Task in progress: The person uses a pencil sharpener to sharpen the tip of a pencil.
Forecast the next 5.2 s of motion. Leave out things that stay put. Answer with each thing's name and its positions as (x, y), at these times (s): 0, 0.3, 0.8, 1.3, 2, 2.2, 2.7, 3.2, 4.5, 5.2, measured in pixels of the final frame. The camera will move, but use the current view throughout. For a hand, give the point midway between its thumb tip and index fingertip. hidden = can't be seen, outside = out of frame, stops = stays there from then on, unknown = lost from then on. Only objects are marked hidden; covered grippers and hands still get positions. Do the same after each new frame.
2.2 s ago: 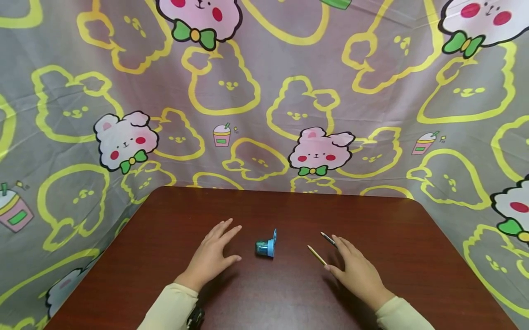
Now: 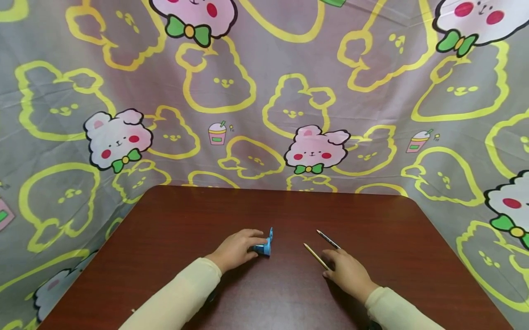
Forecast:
yellow pencil: (320, 259) (320, 259) (319, 259) (319, 260) (322, 257) (321, 256) (319, 250) (318, 248) (300, 253) (291, 257)
left hand: (262, 249) (263, 249) (265, 249) (267, 249) (264, 247) (262, 245) (260, 243) (258, 244) (265, 255) (268, 259)
right hand: (323, 265) (323, 265) (323, 267) (327, 269) (331, 266) (330, 263) (328, 257) (329, 254) (313, 257) (305, 260)

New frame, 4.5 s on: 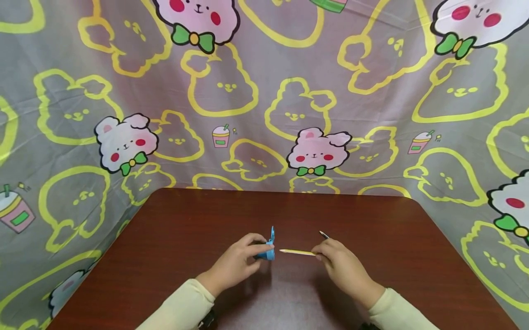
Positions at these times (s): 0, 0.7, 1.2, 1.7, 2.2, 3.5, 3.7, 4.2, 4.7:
right hand: (315, 256) (307, 259) (305, 260) (302, 258) (303, 257) (302, 259) (303, 258) (304, 260) (303, 254)

